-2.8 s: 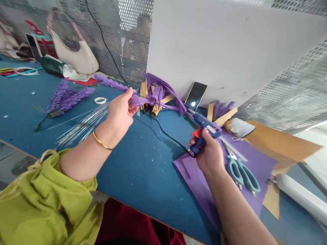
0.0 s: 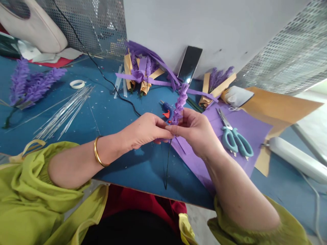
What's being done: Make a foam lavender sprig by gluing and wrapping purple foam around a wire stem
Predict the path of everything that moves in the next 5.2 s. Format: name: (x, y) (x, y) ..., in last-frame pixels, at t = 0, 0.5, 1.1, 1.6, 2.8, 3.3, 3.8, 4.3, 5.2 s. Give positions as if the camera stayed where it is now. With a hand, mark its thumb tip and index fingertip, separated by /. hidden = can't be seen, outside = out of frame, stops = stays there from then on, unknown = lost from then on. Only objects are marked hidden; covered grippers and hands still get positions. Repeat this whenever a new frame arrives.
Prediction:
purple foam lavender sprig on wire stem: (175, 120) (172, 120) (176, 118) (175, 114) (175, 114) (180, 116) (180, 114) (180, 112) (179, 110)
left hand: (175, 137)/(175, 138) (174, 135)/(174, 133) (173, 131)/(175, 132) (176, 133)/(176, 132) (175, 132)/(174, 132) (172, 127)/(174, 131) (173, 131)/(173, 132) (171, 131)/(173, 128) (171, 130)/(172, 129)

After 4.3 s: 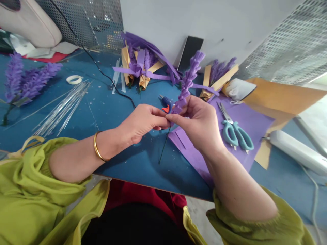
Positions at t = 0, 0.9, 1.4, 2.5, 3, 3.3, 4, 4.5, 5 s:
purple foam lavender sprig on wire stem: (179, 105) (178, 103) (166, 98) (175, 97) (163, 98) (161, 94) (166, 96) (162, 93) (155, 93)
left hand: (170, 125)/(172, 122) (170, 124)/(171, 123) (169, 111)/(167, 109) (170, 95)/(172, 107) (170, 96)/(167, 104) (168, 92)/(165, 99) (168, 101)/(167, 105) (162, 84)/(162, 95) (164, 89)/(163, 92)
right hand: (167, 115)/(176, 112) (166, 113)/(175, 110) (173, 105)/(174, 105) (175, 104)/(176, 103) (171, 105)/(171, 112) (168, 106)/(169, 115) (172, 108)/(168, 100) (172, 108)/(167, 101) (182, 97)/(176, 106)

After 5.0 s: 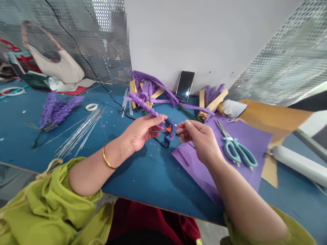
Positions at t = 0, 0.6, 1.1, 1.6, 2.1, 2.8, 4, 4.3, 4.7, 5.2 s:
purple foam lavender sprig on wire stem: (159, 118) (149, 110) (144, 109) (134, 103) (136, 105) (143, 110) (142, 109) (142, 108) (138, 106) (157, 117)
blue hot glue gun: (171, 127) (171, 128) (177, 121) (188, 114) (196, 120) (173, 126) (172, 127) (171, 128) (177, 124) (168, 128)
left hand: (166, 116)/(165, 117) (155, 107)/(155, 108) (150, 102)/(149, 108) (137, 98)/(136, 104) (144, 100)/(143, 103) (151, 105)/(152, 106) (150, 105)/(150, 105) (149, 104)/(148, 105) (146, 102)/(145, 104) (165, 119)/(165, 116)
right hand: (181, 122)/(177, 128) (167, 132)/(175, 142) (179, 127)/(184, 128) (180, 125)/(182, 123) (184, 129)/(188, 123) (171, 134)/(172, 129) (171, 136)/(172, 128) (170, 136)/(172, 127) (174, 130)/(175, 129) (179, 132)/(186, 142)

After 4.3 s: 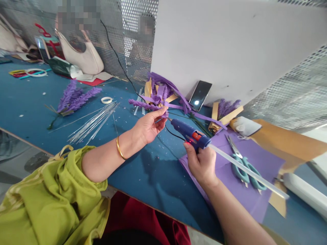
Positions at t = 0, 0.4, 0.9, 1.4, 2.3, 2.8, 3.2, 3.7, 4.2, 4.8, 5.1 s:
purple foam lavender sprig on wire stem: (159, 110) (156, 107) (173, 121) (188, 140) (199, 137) (200, 134) (198, 134) (195, 133) (200, 136) (196, 132) (195, 130)
left hand: (167, 107)/(166, 108) (165, 104)/(163, 106) (183, 124)/(182, 122) (193, 158)/(190, 155) (190, 147)/(191, 149) (192, 151)/(191, 151) (190, 150)/(191, 149) (190, 149)/(189, 148) (191, 145)/(192, 146) (192, 149)/(189, 131) (188, 149)/(186, 130)
right hand: (184, 142)/(186, 134) (188, 137)/(188, 136) (191, 140)/(196, 151) (187, 146)/(185, 141) (192, 140)/(198, 138) (190, 138)/(201, 141) (188, 138)/(200, 141) (187, 139)/(192, 138) (194, 146)/(196, 138) (188, 142)/(196, 140) (186, 141)/(195, 139)

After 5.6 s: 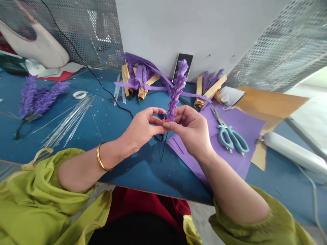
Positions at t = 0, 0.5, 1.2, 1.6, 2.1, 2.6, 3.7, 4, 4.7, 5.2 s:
purple foam lavender sprig on wire stem: (172, 110) (177, 112) (174, 112) (171, 112) (180, 112) (182, 110) (181, 110) (177, 108) (185, 107) (195, 106)
left hand: (171, 130)/(166, 114) (174, 124)/(169, 117) (177, 126)/(173, 131) (174, 122)/(173, 129) (168, 113)/(168, 117) (167, 113)/(167, 118) (172, 115)/(160, 129) (173, 115)/(172, 126) (181, 123)/(177, 124) (196, 113)/(190, 121)
right hand: (164, 123)/(173, 117) (170, 116)/(177, 113) (168, 118)/(174, 115) (171, 115)/(168, 113) (179, 109)/(178, 110) (180, 108)/(178, 108) (181, 107)/(177, 108) (176, 111)/(175, 112) (177, 111)/(183, 114) (197, 104)/(189, 107)

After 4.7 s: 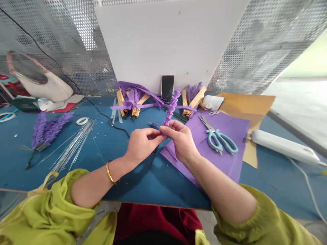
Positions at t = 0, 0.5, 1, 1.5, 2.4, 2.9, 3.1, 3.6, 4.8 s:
purple foam lavender sprig on wire stem: (167, 122) (174, 120) (170, 115) (166, 115) (172, 115) (170, 115) (174, 116) (176, 118) (173, 117)
left hand: (166, 135)/(165, 136) (176, 126)/(175, 132) (168, 120)/(169, 128) (169, 126)/(169, 133) (162, 117)/(158, 131) (172, 126)/(167, 134) (165, 118)/(160, 131) (167, 121)/(166, 127) (172, 126)/(169, 131)
right hand: (160, 126)/(166, 128) (174, 119)/(170, 121) (168, 115)/(170, 118) (165, 118)/(168, 121) (172, 114)/(175, 117) (170, 117)/(173, 120) (174, 114)/(177, 116) (176, 114)/(177, 115) (174, 115)/(174, 114)

